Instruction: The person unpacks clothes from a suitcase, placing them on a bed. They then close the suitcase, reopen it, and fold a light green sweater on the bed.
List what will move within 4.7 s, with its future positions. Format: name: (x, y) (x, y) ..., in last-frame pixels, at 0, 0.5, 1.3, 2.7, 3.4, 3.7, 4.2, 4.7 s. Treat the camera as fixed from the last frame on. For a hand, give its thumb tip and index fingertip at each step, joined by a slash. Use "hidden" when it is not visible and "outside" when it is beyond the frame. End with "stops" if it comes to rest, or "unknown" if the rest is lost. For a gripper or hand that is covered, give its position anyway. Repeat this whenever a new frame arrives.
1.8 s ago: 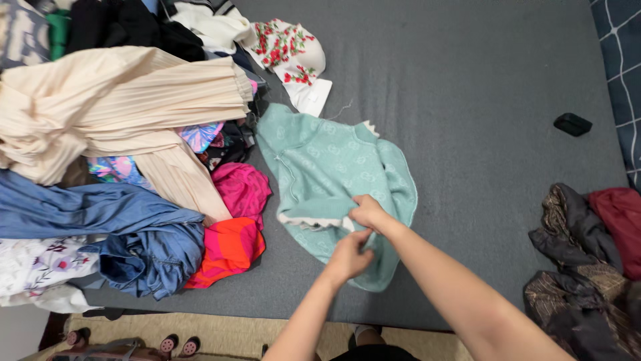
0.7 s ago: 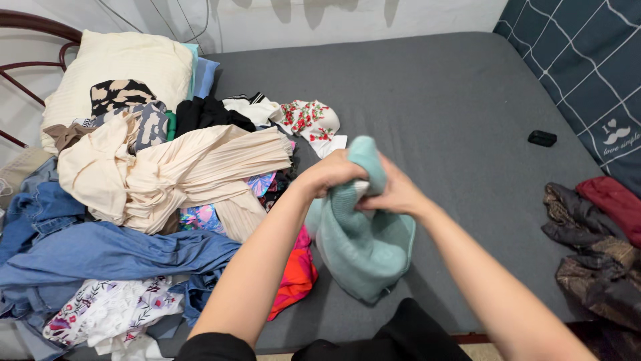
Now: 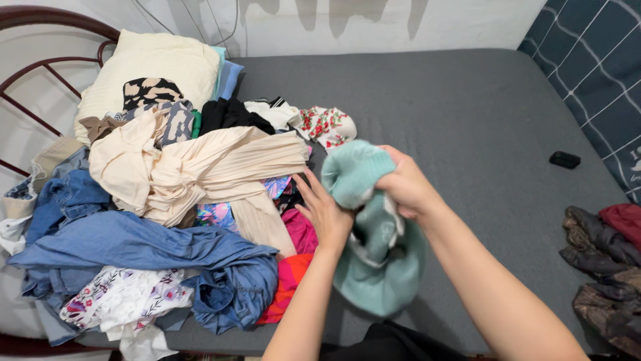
light green patterned sweater: (373, 229) (398, 195) (385, 193) (387, 216) (438, 225) (430, 219) (389, 217) (370, 231)
left hand: (363, 199)/(303, 170) (356, 155)/(364, 156) (343, 135)/(314, 112) (382, 156)/(381, 159) (413, 197)/(402, 200) (394, 175)/(394, 178) (366, 154)/(379, 158) (374, 198)/(351, 184)
right hand: (366, 175)/(361, 150) (441, 141)/(457, 102) (405, 146)/(405, 138) (426, 160)/(412, 163) (444, 158)/(430, 172) (438, 158)/(431, 169) (417, 158)/(418, 162) (386, 193)/(378, 192)

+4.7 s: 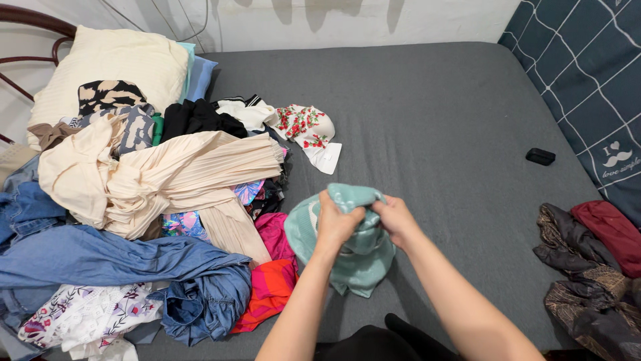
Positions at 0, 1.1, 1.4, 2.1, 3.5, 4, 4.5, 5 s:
light green patterned sweater: (356, 241) (369, 235) (356, 233) (363, 236) (357, 241) (351, 238) stops
left hand: (359, 208)/(336, 193) (360, 183)/(376, 182) (355, 194)/(356, 181) (359, 205)/(341, 198) (352, 203)/(341, 218) (319, 207)/(330, 195) (330, 180)/(355, 182) (340, 171)/(354, 175)
right hand: (372, 202)/(364, 199) (386, 168)/(377, 183) (371, 177)/(364, 175) (373, 177)/(369, 176) (362, 184)/(354, 186) (363, 167)/(350, 178) (368, 183)/(360, 185) (363, 175)/(365, 170)

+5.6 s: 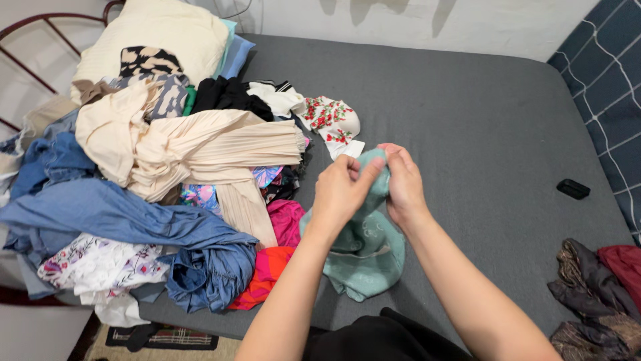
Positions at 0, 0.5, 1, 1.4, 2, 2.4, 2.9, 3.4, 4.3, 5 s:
light green patterned sweater: (366, 233) (356, 237) (360, 235) (361, 232) (359, 231) (364, 234) (351, 236) (343, 238) (309, 229) (337, 172)
left hand: (374, 168)/(354, 172) (358, 173)/(349, 181) (338, 168)/(351, 166) (361, 184)/(333, 148) (330, 179)/(328, 173) (351, 186)/(347, 183) (325, 161)/(324, 168) (323, 172)/(327, 169) (219, 136)/(184, 134) (298, 113)/(320, 115)
right hand: (392, 152)/(381, 147) (369, 160)/(372, 155) (371, 167)/(366, 172) (366, 173)/(365, 175) (391, 156)/(383, 161) (385, 155)/(375, 163) (353, 171)/(357, 166) (349, 177)/(343, 181) (348, 204)/(345, 204) (364, 203)/(388, 182)

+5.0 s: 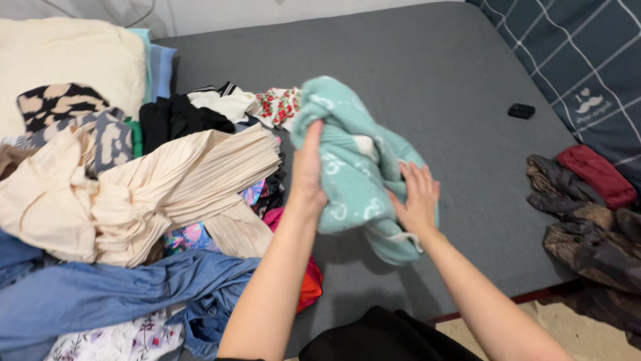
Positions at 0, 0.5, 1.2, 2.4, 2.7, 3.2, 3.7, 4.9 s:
light green patterned sweater: (359, 170) (326, 171) (390, 199) (399, 201) (426, 179) (422, 195) (412, 196) (422, 205)
left hand: (317, 121)/(333, 117) (277, 117)/(315, 110) (374, 190)/(352, 178) (323, 151)/(304, 141) (424, 182)/(400, 172) (379, 133)/(392, 132) (418, 129)/(404, 128) (401, 179)/(399, 161)
right hand: (386, 193)/(403, 166) (370, 180)/(388, 144) (402, 113)/(385, 126) (427, 149)/(401, 155) (454, 116)/(416, 128) (434, 128)/(444, 124) (420, 152)/(408, 153) (419, 145)/(409, 160)

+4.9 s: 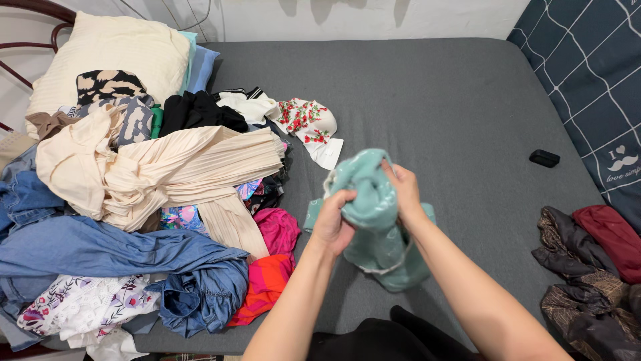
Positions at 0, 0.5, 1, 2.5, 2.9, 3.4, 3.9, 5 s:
light green patterned sweater: (375, 221) (361, 221) (384, 173) (355, 223) (356, 223) (360, 212) (361, 218) (359, 226)
left hand: (352, 191)/(359, 175) (337, 171)/(348, 162) (381, 188)/(359, 133) (336, 185)/(348, 180) (326, 175)/(341, 172) (335, 165)/(331, 169) (357, 200)/(347, 175) (335, 182)/(328, 175)
right hand: (382, 163)/(373, 176) (382, 178)/(383, 173) (422, 110)/(404, 109) (369, 172)/(363, 187) (379, 173)/(375, 176) (390, 149)/(377, 157) (383, 158)/(367, 164) (365, 187)/(365, 187)

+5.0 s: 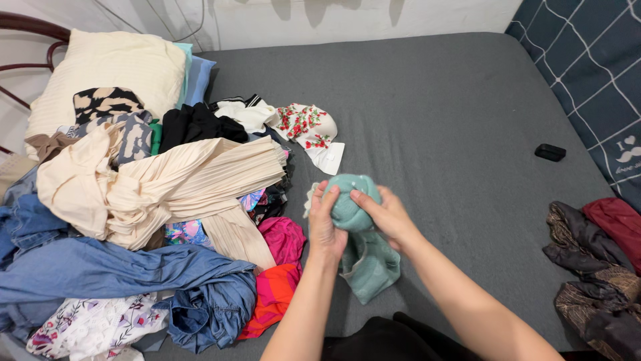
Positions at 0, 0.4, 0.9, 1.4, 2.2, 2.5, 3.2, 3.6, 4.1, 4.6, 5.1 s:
light green patterned sweater: (361, 233) (365, 225) (362, 231) (344, 219) (359, 190) (376, 205) (420, 187) (369, 196) (335, 199) (324, 212) (316, 208)
left hand: (334, 190)/(327, 182) (344, 179)/(347, 179) (334, 188)/(350, 183) (320, 142)/(316, 140) (377, 230)/(351, 189) (375, 202)/(372, 182) (364, 210)/(364, 189) (248, 154)/(246, 147) (273, 230)/(267, 231) (363, 187)/(353, 182) (218, 125)/(227, 123)
right hand: (365, 192)/(365, 192) (389, 172)/(369, 173) (376, 163)/(363, 174) (360, 174)/(350, 164) (376, 139)/(367, 138) (396, 142)/(385, 143) (522, 54)/(508, 38) (500, 141)/(487, 125) (420, 223)/(416, 220) (360, 185)/(359, 179) (377, 235)/(373, 216)

